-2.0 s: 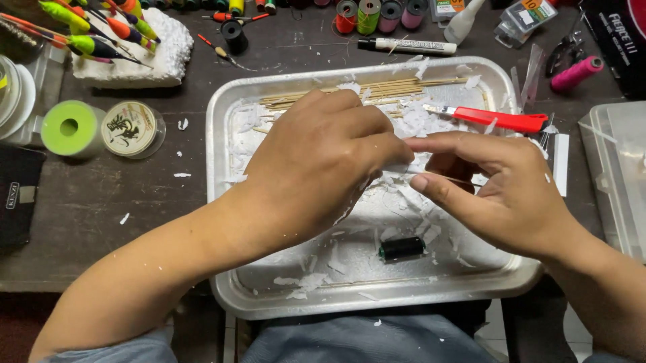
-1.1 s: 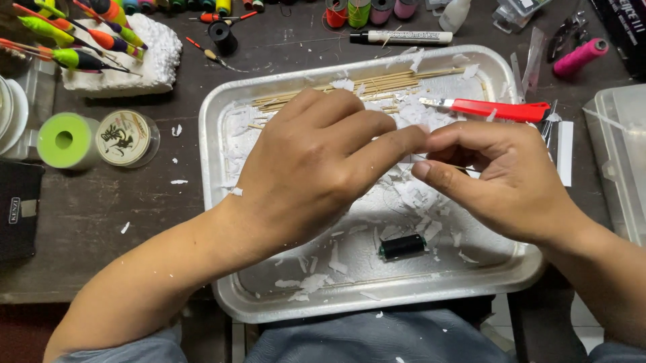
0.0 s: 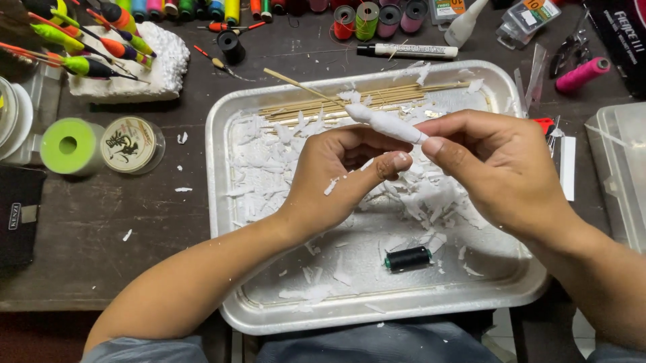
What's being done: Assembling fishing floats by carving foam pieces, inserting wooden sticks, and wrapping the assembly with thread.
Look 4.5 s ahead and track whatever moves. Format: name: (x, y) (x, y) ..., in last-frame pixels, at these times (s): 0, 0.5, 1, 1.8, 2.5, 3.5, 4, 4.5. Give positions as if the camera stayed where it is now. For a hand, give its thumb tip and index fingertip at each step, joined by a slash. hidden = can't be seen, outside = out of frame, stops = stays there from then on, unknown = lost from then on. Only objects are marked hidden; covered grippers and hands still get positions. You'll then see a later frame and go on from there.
white foam float on a wooden stick: (387, 124) (394, 114) (393, 118) (386, 124) (390, 124) (375, 123) (375, 120) (372, 125)
left hand: (408, 160)/(407, 151) (401, 154)/(396, 151) (397, 155)/(385, 146) (399, 157)/(398, 142) (402, 159)/(398, 144) (398, 154)/(393, 148) (402, 163)/(403, 125) (397, 159)/(399, 126)
right hand: (424, 144)/(416, 133) (432, 141)/(423, 155) (429, 143)/(411, 152) (427, 147)/(416, 152) (428, 148)/(435, 164) (418, 156)/(422, 163) (423, 146)/(418, 160) (421, 143)/(414, 157)

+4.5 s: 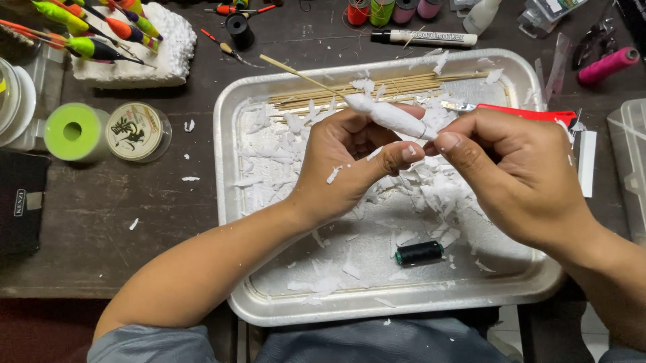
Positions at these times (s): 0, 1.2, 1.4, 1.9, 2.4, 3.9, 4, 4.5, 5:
left hand: (417, 152)/(418, 117) (417, 151)/(414, 117) (416, 149)/(414, 118) (414, 146)/(411, 126) (418, 153)/(416, 126) (416, 150)/(413, 131) (416, 149)/(413, 129) (415, 148)/(412, 123) (414, 150)/(411, 121)
right hand: (442, 136)/(432, 150) (440, 134)/(440, 141) (441, 132)/(441, 141) (439, 141)/(435, 138) (452, 138)/(454, 141) (452, 137)/(443, 151) (453, 137)/(442, 150) (454, 133)/(460, 137) (456, 128)/(461, 134)

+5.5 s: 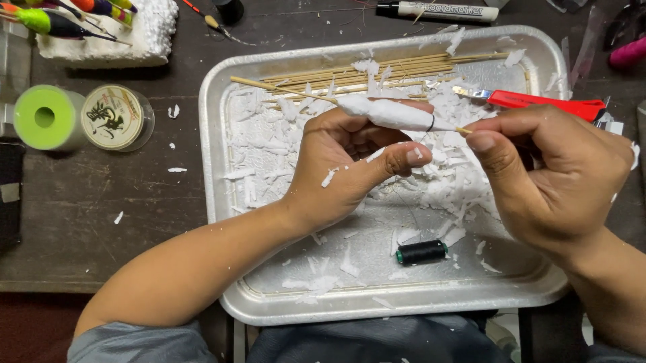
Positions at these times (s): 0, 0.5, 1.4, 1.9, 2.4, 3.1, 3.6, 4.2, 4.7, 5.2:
white foam float on a wooden stick: (393, 114) (391, 117) (390, 118) (385, 122) (398, 102) (390, 109) stops
left hand: (424, 155)/(424, 120) (425, 156)/(423, 129) (426, 157)/(423, 132) (423, 146)/(422, 123) (426, 154)/(424, 146) stops
right hand: (478, 128)/(481, 133) (477, 135)/(478, 140) (483, 135)/(473, 143) (478, 132)/(481, 131) (489, 112)/(494, 114) (485, 124)/(490, 124) (487, 123)/(491, 127) (490, 123)/(488, 125) (487, 124)/(482, 129) (490, 125)/(482, 131)

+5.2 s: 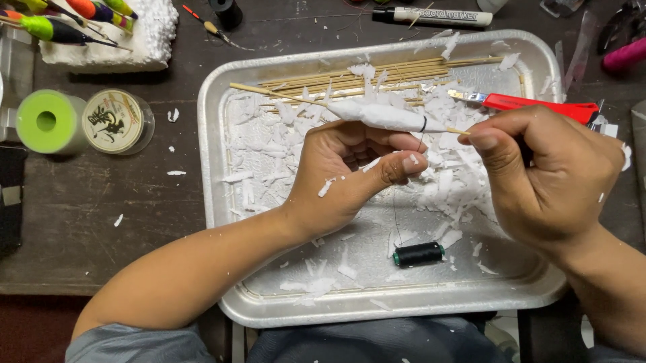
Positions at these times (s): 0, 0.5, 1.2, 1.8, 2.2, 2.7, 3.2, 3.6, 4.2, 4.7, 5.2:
black thread spool with green core: (418, 254) (418, 254) (416, 249) (415, 245) (415, 245) (415, 245) (415, 241) (414, 236) (412, 224) (409, 216) (412, 217)
left hand: (421, 161)/(416, 152) (422, 164)/(419, 154) (421, 165)/(416, 150) (423, 166)/(419, 156) (423, 165)/(419, 156) (422, 165)/(419, 153) (421, 166)/(419, 154) (419, 167)/(419, 157) (419, 167)/(418, 157) (422, 171)/(419, 159) (424, 175)/(422, 162)
right hand: (483, 128)/(476, 134) (488, 129)/(476, 141) (488, 128)/(474, 147) (483, 129)/(475, 141) (478, 132)/(478, 127) (476, 132)/(485, 135) (478, 131)/(485, 135) (479, 129)/(482, 135) (483, 129)/(480, 138) (487, 131)/(475, 145) (488, 134)/(473, 152)

